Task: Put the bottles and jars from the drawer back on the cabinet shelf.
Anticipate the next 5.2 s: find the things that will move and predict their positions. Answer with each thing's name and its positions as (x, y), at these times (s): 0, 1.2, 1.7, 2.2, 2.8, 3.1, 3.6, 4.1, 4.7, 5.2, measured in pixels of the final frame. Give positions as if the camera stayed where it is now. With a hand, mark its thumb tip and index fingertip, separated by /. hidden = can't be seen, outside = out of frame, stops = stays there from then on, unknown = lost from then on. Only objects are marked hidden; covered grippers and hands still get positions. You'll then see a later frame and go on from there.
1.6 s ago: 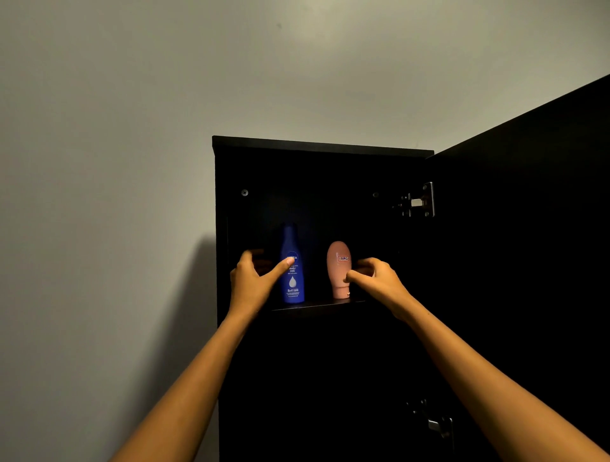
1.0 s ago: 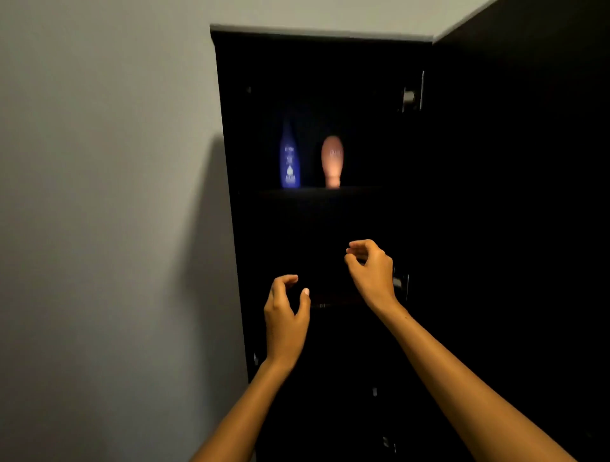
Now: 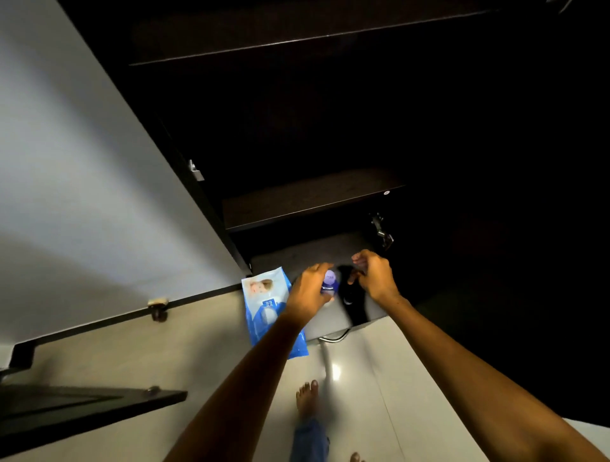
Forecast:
small blue Nivea lotion bottle: (329, 284) (325, 251) (327, 132) outside outside outside outside outside outside outside
orange lip balm tube: (357, 266) (360, 247) (440, 123) outside outside outside outside outside outside outside
left hand: (328, 297)/(329, 272) (336, 254)/(327, 226) (362, 70)/outside outside outside outside outside outside outside outside
right hand: (362, 279)/(355, 264) (355, 256)/(361, 237) (434, 126)/(462, 68) outside outside outside outside outside outside outside

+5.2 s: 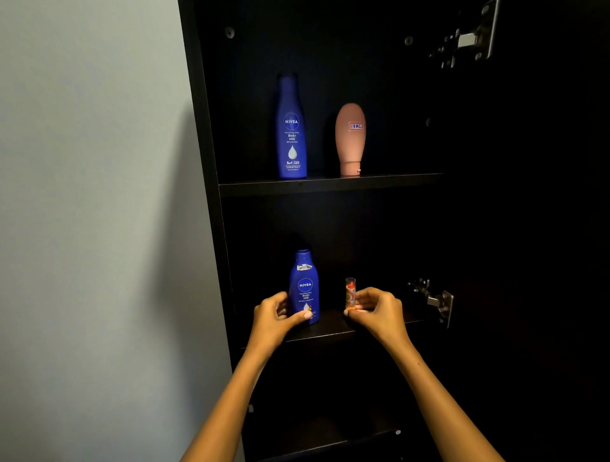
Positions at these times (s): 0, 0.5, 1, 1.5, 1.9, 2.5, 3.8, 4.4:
dark red nail polish bottle: outside outside outside outside outside outside (302, 408) (302, 411)
small black-capped bottle with pale blue label: outside outside outside outside outside outside (337, 409) (333, 407)
left hand: (311, 313)/(296, 291) (305, 319)/(288, 292) (313, 419)/(292, 383) outside outside outside (304, 400)/(304, 388) (306, 404)/(303, 386)
right hand: (343, 314)/(350, 300) (347, 316)/(359, 295) (381, 390)/(379, 380) outside outside outside (344, 408)/(332, 382) (336, 410)/(334, 383)

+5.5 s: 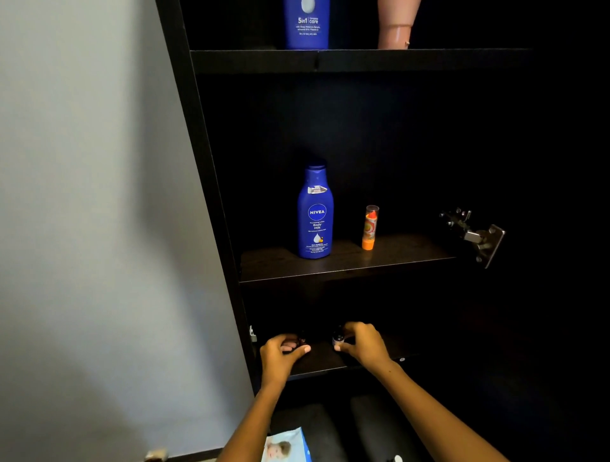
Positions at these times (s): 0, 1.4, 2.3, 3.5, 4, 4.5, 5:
white-capped nail polish bottle: (396, 458) (396, 458) (396, 458) (363, 407) (376, 344) (372, 333) (373, 329)
left hand: (309, 349)/(300, 339) (304, 352)/(295, 338) (334, 395)/(326, 379) (363, 431)/(362, 403) (365, 359)/(376, 343) (364, 366)/(365, 346) (353, 365)/(359, 356)
right hand: (334, 345)/(341, 329) (336, 348)/(343, 330) (378, 394)/(374, 382) (371, 403)/(363, 392) (370, 349)/(375, 331) (370, 339)/(373, 329) (369, 337)/(373, 326)

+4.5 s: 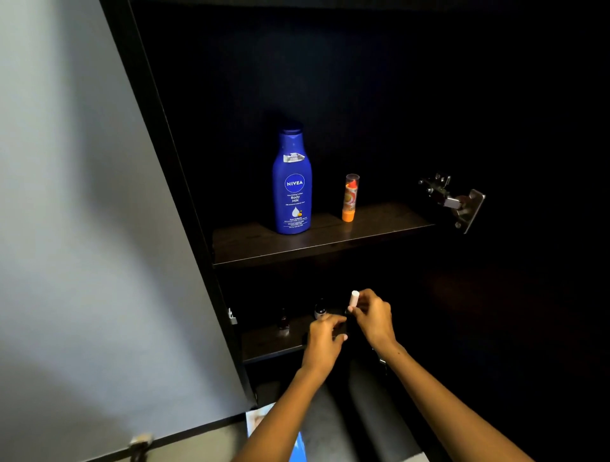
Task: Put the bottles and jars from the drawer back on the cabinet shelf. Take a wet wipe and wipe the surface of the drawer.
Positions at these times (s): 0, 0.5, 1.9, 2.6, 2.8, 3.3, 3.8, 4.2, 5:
blue wet wipes pack: (270, 431) (270, 431) (270, 431) (270, 431) (270, 431) (270, 431) (270, 431) (270, 431) (267, 460)
left hand: (346, 336)/(346, 317) (335, 336)/(341, 327) (337, 336)/(342, 331) (335, 345)/(343, 333) (331, 375)/(336, 363) outside/(271, 460) outside/(265, 455) outside/(262, 460) outside/(261, 458)
right hand: (351, 310)/(353, 300) (350, 307)/(353, 297) (354, 314)/(354, 298) (363, 331)/(360, 322) (355, 358)/(347, 351) (297, 443)/(290, 445) (278, 458)/(276, 453) (278, 457)/(279, 448) (281, 458)/(280, 445)

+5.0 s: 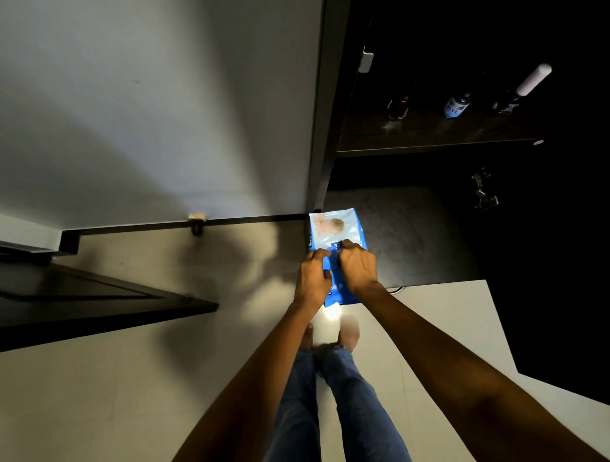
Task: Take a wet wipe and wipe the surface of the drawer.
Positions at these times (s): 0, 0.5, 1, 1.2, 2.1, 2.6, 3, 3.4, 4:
left hand: (325, 270)/(326, 254) (329, 280)/(327, 255) (330, 279)/(329, 251) (330, 280)/(329, 251) (341, 273)/(336, 238) (342, 273)/(336, 235) (335, 268)/(334, 243) (337, 258)/(330, 260) (328, 258)/(325, 263)
right hand: (345, 257)/(343, 247) (346, 254)/(347, 247) (351, 256)/(351, 261) (351, 257)/(351, 262) (353, 249)/(353, 245) (356, 250)/(353, 240) (346, 251)/(342, 247) (349, 247)/(344, 248) (338, 254)/(338, 245)

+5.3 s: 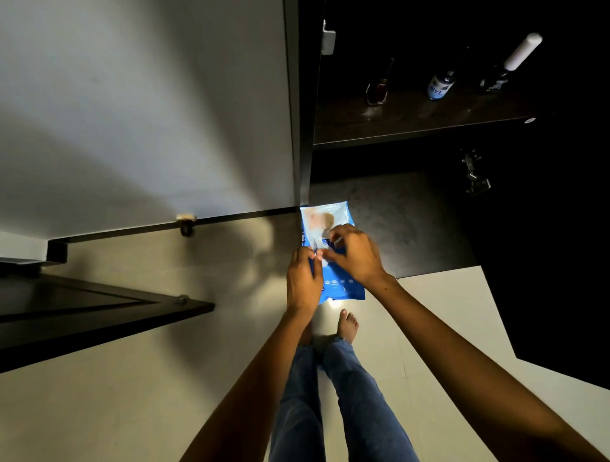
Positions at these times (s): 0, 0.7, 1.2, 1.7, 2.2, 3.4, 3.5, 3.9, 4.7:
blue wet wipes pack: (331, 251) (332, 249) (338, 262) (338, 260) (342, 260) (336, 256) (339, 257) (311, 256) (279, 271)
white wet wipe: hidden (329, 247) (338, 252) (351, 231) (366, 232) (350, 251) (351, 251) (368, 247) (314, 257)
left hand: (319, 254)/(314, 259) (317, 257)/(312, 259) (340, 275)/(324, 236) (340, 270)/(316, 235) (352, 226)/(352, 229) (333, 251)/(316, 256) (335, 248)/(318, 256) (294, 245)/(281, 246) (259, 254)/(253, 250)
right hand: (323, 247)/(330, 241) (342, 235)/(339, 236) (330, 249)/(334, 251) (376, 211)/(373, 219) (381, 233)/(371, 217) (352, 248)/(353, 247) (352, 249)/(352, 246) (380, 260)/(375, 242) (304, 287)/(300, 262)

